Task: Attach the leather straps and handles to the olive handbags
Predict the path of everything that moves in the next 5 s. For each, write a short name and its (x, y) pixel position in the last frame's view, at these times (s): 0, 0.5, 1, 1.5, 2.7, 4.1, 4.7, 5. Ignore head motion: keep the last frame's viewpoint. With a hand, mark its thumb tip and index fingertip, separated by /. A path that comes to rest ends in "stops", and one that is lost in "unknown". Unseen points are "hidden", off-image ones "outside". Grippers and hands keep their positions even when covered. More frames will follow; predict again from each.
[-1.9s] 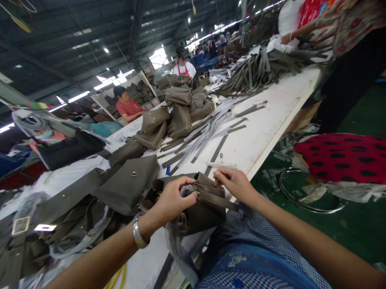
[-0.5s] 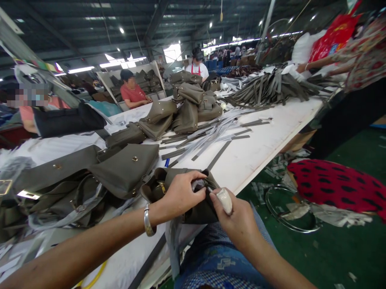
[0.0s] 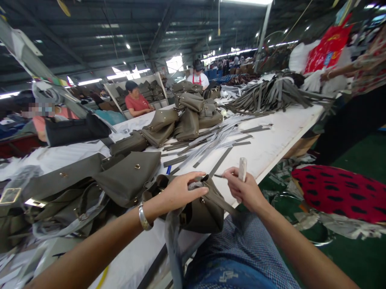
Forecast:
olive handbag: (196, 207) (197, 211) (195, 198) (183, 194) (188, 184) (176, 192) (180, 193) (181, 196)
plastic-wrapped olive strap: (173, 245) (155, 237) (175, 173) (183, 185) (187, 158) (184, 167) (192, 152) (211, 148)
white-handled hand tool: (241, 170) (205, 157) hidden hidden hidden hidden hidden hidden
left hand: (206, 190)/(206, 175) (193, 190)/(192, 206) (172, 185)/(174, 194) (190, 129)/(197, 128) (165, 169)/(161, 173) (148, 173)/(149, 164) (176, 171)/(179, 162) (185, 166)/(186, 162)
right hand: (223, 172)/(223, 177) (207, 180)/(199, 170) (200, 150)/(207, 164) (187, 186)/(184, 190) (214, 157)/(218, 153) (177, 168)/(187, 179) (177, 159)/(175, 158) (172, 166)/(168, 145)

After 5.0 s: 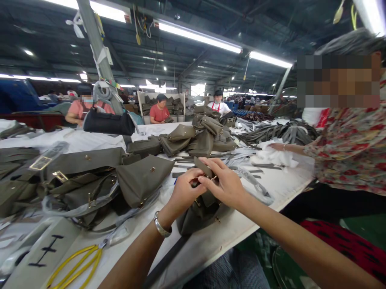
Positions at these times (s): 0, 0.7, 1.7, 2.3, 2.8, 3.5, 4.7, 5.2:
olive handbag: (202, 210) (212, 225) (215, 225) (215, 226) (215, 224) stops
plastic-wrapped olive strap: (238, 173) (287, 163) (251, 178) (268, 174) (257, 176) (257, 174) (291, 172) (263, 163)
left hand: (209, 182)/(210, 179) (239, 188)/(242, 186) (237, 183)/(239, 174) (235, 181)/(236, 173) (235, 184)/(239, 176) (237, 180)/(239, 174) (238, 188)/(238, 176) (224, 202)/(225, 190)
right hand: (201, 178)/(200, 159) (348, 134)/(297, 130) (256, 170)/(242, 177) (258, 171)/(243, 176) (256, 170)/(243, 177) (254, 170)/(240, 173) (244, 178)/(236, 174) (317, 146)/(312, 143)

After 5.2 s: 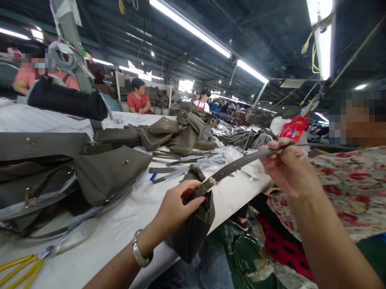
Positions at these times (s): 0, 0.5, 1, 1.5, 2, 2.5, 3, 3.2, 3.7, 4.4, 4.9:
plastic-wrapped olive strap: (241, 162) (231, 191) (224, 187) (204, 189) (193, 196) (189, 202) (193, 203) (194, 204) (197, 213) (199, 212) (190, 210)
left hand: (201, 199)/(203, 187) (200, 199)/(200, 188) (204, 197)/(203, 185) (206, 197)/(202, 185) (188, 208)/(187, 196) (192, 210)/(191, 201) (193, 211)/(190, 202) (194, 212)/(191, 202) (200, 220)/(196, 208) (203, 217)/(199, 207) (197, 216)/(195, 206)
right hand: (287, 150)/(283, 147) (241, 181)/(239, 189) (234, 182)/(238, 191) (209, 199)/(203, 181) (204, 197)/(198, 190) (193, 201)/(191, 203) (198, 198)/(198, 197) (200, 199)/(198, 198) (200, 207)/(200, 211) (198, 204)/(202, 207) (193, 200)/(186, 199)

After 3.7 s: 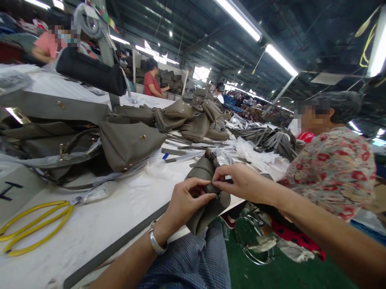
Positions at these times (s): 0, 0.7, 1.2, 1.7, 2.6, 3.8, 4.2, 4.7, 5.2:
olive handbag: (206, 197) (209, 193) (203, 191) (200, 189) (203, 193) (221, 199) (219, 201) (221, 207) (216, 206)
plastic-wrapped olive strap: (212, 189) (214, 188) (205, 186) (205, 183) (219, 149) (241, 149) (244, 153) (253, 158) (249, 155)
left hand: (214, 195)/(211, 185) (218, 193)/(214, 184) (211, 192)/(210, 183) (204, 181)/(205, 175) (166, 207)/(164, 198) (232, 164)/(228, 174) (234, 168)/(230, 177) (233, 173)/(229, 182) (231, 166)/(234, 165)
right hand: (217, 183)/(216, 187) (214, 181)/(217, 184) (209, 177)/(202, 175) (207, 190)/(206, 184) (225, 172)/(222, 171) (245, 137)/(236, 142) (253, 142)/(241, 144) (252, 157)/(238, 158) (219, 180)/(220, 161)

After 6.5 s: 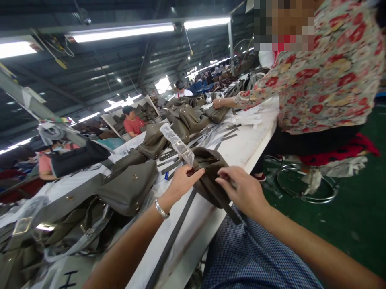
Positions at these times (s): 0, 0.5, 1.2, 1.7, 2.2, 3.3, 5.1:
olive handbag: (210, 177) (217, 174) (211, 175) (176, 186) (191, 183) (183, 186) (73, 198)
plastic-wrapped olive strap: (178, 144) (185, 141) (177, 146) (128, 148) (157, 147) (160, 148) outside
white-handled hand tool: hidden hidden hidden (201, 157) (199, 153) (202, 183) hidden
left hand: (205, 169)/(201, 176) (211, 169)/(208, 174) (206, 176)/(202, 177) (157, 181)/(154, 177) (186, 177)/(184, 179) (186, 173)/(188, 177) outside
right hand: (218, 177)/(217, 171) (218, 180)/(217, 184) (222, 181)/(225, 190) (208, 159)/(208, 158) (201, 154)/(201, 152) (191, 187)/(191, 185) unknown

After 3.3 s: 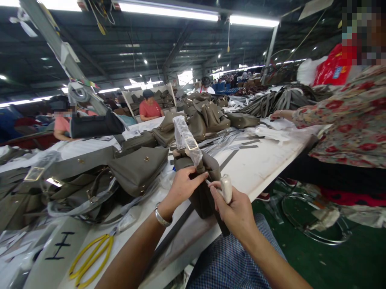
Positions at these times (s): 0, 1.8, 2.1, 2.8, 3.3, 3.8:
olive handbag: (201, 185) (99, 164) hidden hidden hidden hidden
plastic-wrapped olive strap: (186, 138) outside hidden hidden hidden hidden
white-handled hand tool: (225, 188) hidden (236, 189) (216, 190) (216, 189) (221, 175)
olive handbag: (139, 169) (139, 169) (139, 169) (143, 169) (155, 164) (184, 175)
left hand: (208, 172)/(207, 177) outside/(20, 111) (20, 117)/(26, 117) (147, 151)/(139, 153) (167, 181)/(166, 181) (180, 189)/(180, 186)

